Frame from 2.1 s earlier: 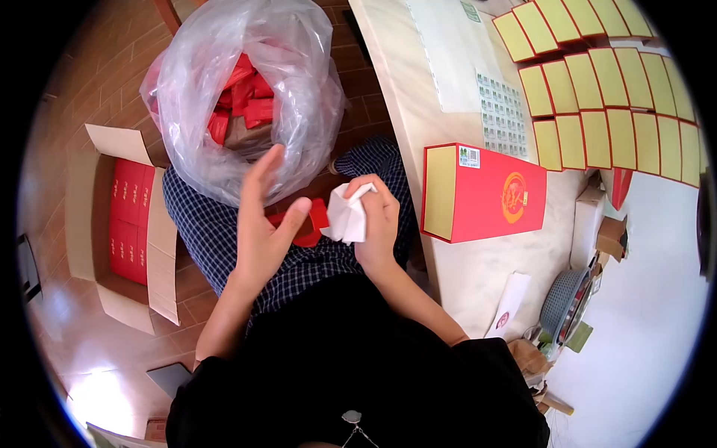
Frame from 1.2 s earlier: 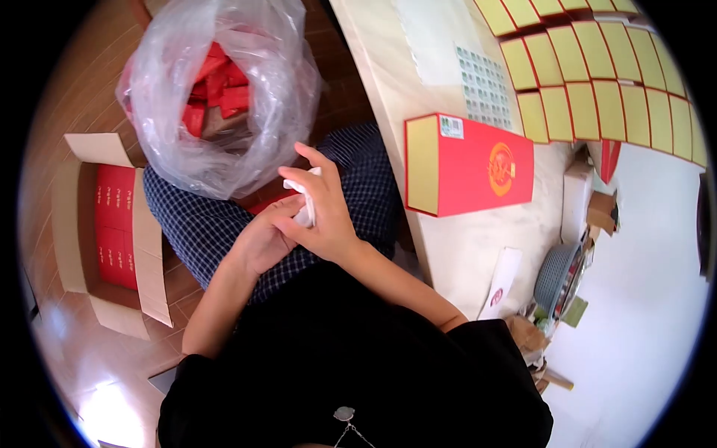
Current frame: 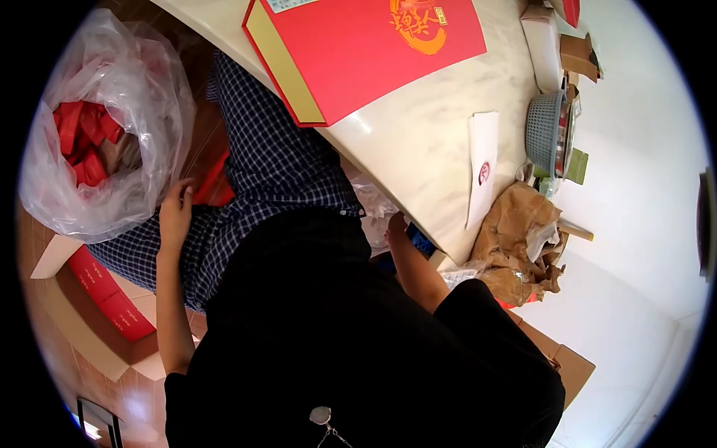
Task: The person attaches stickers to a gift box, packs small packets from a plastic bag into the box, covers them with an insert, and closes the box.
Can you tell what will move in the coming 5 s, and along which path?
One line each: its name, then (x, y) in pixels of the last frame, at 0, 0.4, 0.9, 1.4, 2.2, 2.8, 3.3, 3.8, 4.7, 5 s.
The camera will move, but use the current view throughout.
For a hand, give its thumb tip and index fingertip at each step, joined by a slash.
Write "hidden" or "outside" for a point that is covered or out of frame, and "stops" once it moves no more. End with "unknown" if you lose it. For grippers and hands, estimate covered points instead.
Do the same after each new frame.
thin translucent plastic bag: (372, 204) (368, 199) (379, 212) (358, 229) (378, 236) (391, 246) (377, 230) (389, 237) (371, 223) (372, 224)
left hand: (188, 187)/(189, 180) (179, 183)/(182, 176) (181, 185)/(186, 179) (182, 187)/(186, 183) (249, 142)/(252, 132) (354, 195)/(354, 180) (365, 171)/(357, 170) (375, 181)/(365, 160) (353, 148)/(345, 138) (351, 147)/(351, 132)
right hand: (392, 202)/(383, 210) (373, 195)/(372, 200) (344, 206)/(342, 204) (313, 246)/(314, 243) (346, 202)/(343, 208) (374, 231)/(362, 247) (367, 194)/(350, 195) (368, 211)/(360, 209) (417, 217)/(422, 218) (375, 225)/(391, 223)

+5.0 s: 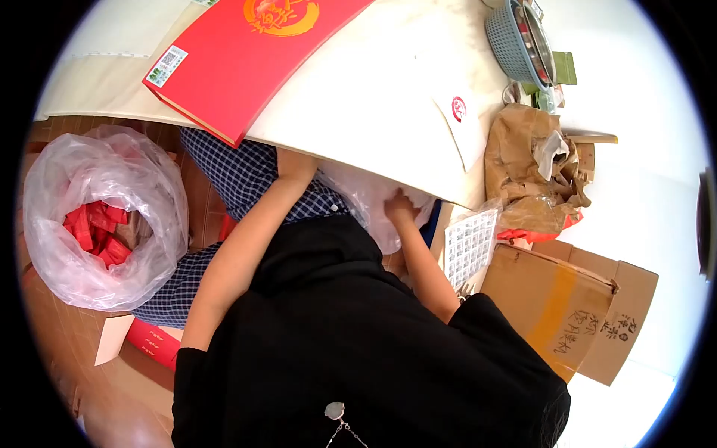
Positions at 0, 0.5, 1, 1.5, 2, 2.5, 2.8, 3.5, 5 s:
red and gold gift box: (247, 54) (247, 54) (247, 54) (247, 54) (247, 54) (247, 54) (247, 54) (262, 29) (231, 33)
thin translucent plastic bag: (372, 202) (357, 195) (375, 191) (374, 187) (339, 185) (339, 185) (339, 185) (339, 185) hidden
left hand: (319, 140)/(314, 127) (317, 172)/(316, 160) (303, 167)/(313, 155) (299, 163)/(309, 151) (297, 203)/(293, 160) (176, 259)/(177, 249) (177, 244)/(178, 233) (231, 147)/(232, 129) (159, 2)/outside
right hand: (383, 201)/(399, 193) (334, 195)/(347, 173) (384, 191)/(388, 183) (373, 195)/(394, 190) (271, 176)/(242, 188) unknown

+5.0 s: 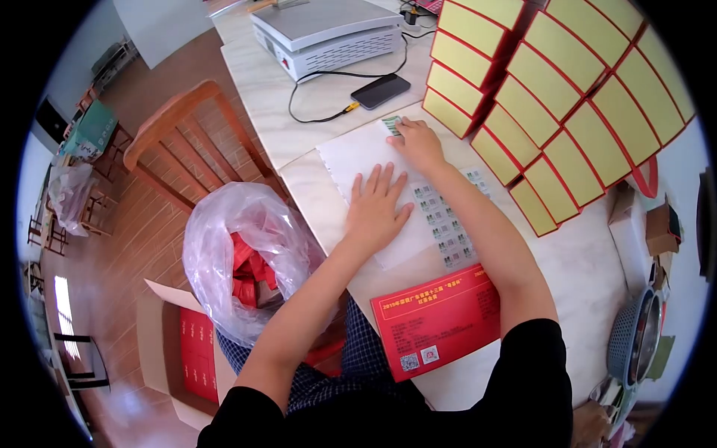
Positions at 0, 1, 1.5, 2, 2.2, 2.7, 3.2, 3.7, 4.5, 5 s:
red and gold gift box: (437, 320) (437, 320) (437, 320) (453, 323) (453, 318) (454, 316) (453, 317) (455, 316) (462, 352) (533, 350)
green label sticker: (394, 128) (347, 249) (415, 359) (461, 349) (458, 347) (453, 349) (452, 349) (454, 347) (591, 301) (591, 301)
left hand: (409, 205)/(403, 174) (346, 249)/(360, 244) (400, 356)/(411, 351) (413, 363)/(428, 344) (412, 365)/(427, 350) (413, 363)/(423, 353) (412, 363)/(423, 353) (414, 381)/(441, 354) (424, 353)/(423, 305) (487, 384)/(503, 346)
right hand: (390, 140)/(398, 125) (421, 223)/(430, 224) (432, 352)/(435, 334) (466, 340)/(469, 335) (464, 340)/(468, 335) (456, 342)/(459, 338) (457, 339)/(461, 338) (471, 332)/(475, 317) (554, 309)/(555, 298) (517, 387)/(535, 368)

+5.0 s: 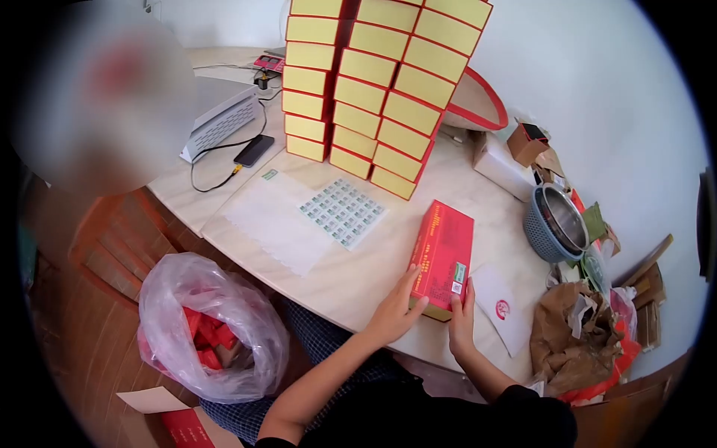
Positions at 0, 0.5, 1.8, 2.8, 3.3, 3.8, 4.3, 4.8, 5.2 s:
red and gold gift box: (441, 260) (443, 200) hidden hidden hidden (439, 193) stops
red and gold gift box: hidden hidden (202, 447) (193, 435) outside (287, 335) (385, 294) (384, 291) (391, 264)
left hand: (423, 300)/(413, 266) (380, 287)/(382, 267) (211, 446)/outside (195, 436)/(180, 435) outside (260, 350)/(255, 333) (297, 255)/(297, 242) (314, 267)/(316, 256) (328, 261)/(324, 252)
right hand: (452, 292)/(459, 276) (446, 227)/(459, 211) (270, 361)/(259, 355) (315, 339)/(316, 333) (263, 371)/(262, 368) (358, 258)/(344, 247) (438, 279)/(448, 265) (440, 270)/(445, 282) (451, 237)/(433, 236)

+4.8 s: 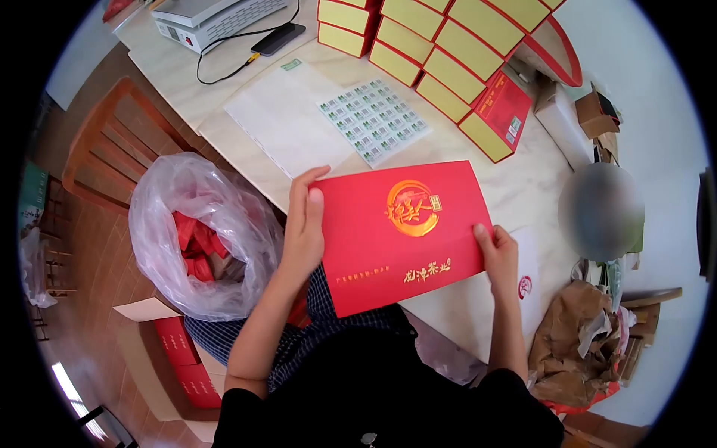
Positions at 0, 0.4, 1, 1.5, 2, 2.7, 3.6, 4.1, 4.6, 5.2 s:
red and gold gift box: (403, 235) (422, 205) (381, 175) (359, 192) stops
large clear plastic bag of red packets: (205, 237) (205, 237) (205, 237) (205, 237) (204, 221) (212, 246) (192, 252) stops
bunch of small red packets: hidden hidden hidden hidden hidden hidden (196, 258) (203, 271) (211, 284) (190, 311)
left hand: (317, 189)/(325, 172) (339, 183)/(337, 169) (317, 146)/(323, 142) (201, 298)/(179, 300) (179, 258)/(178, 256) (177, 298)/(169, 306) (210, 289)/(200, 282) (208, 297)/(198, 294) (201, 277)/(192, 270) (182, 298)/(190, 292)
right hand: (478, 226)/(479, 242) (507, 193)/(485, 184) (429, 216)/(423, 213) (223, 279)/(215, 253) (219, 236)/(215, 217) (220, 240)/(237, 221) (207, 258)/(205, 246) (215, 270)/(208, 257) (218, 274)/(218, 286) (211, 330)/(189, 308)

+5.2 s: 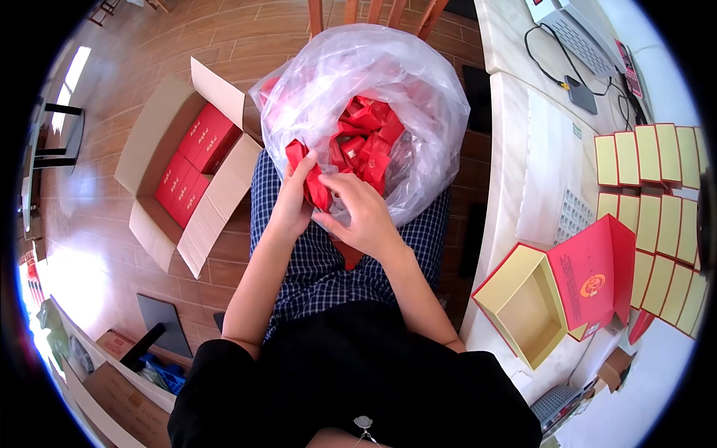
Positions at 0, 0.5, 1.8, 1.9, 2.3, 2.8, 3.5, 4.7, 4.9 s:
bunch of small red packets: (308, 176) (287, 178) (313, 207) (313, 202) (319, 179) (319, 210) (301, 212) (566, 327) (556, 317)
left hand: (314, 155)/(317, 153) (276, 164)/(286, 162) (325, 195)/(314, 180) (324, 190)/(313, 176) (337, 179)/(300, 150) (335, 208)/(316, 171) (308, 200)/(283, 174) (568, 348)/(602, 284) (569, 328)/(587, 279)
right hand: (317, 223)/(322, 181) (336, 198)/(337, 195) (375, 168)/(390, 165) (390, 154)/(394, 158) (351, 181)/(349, 195) (333, 199)/(334, 178) (352, 153)/(360, 152) (599, 321)/(602, 292) (587, 313)/(585, 287)

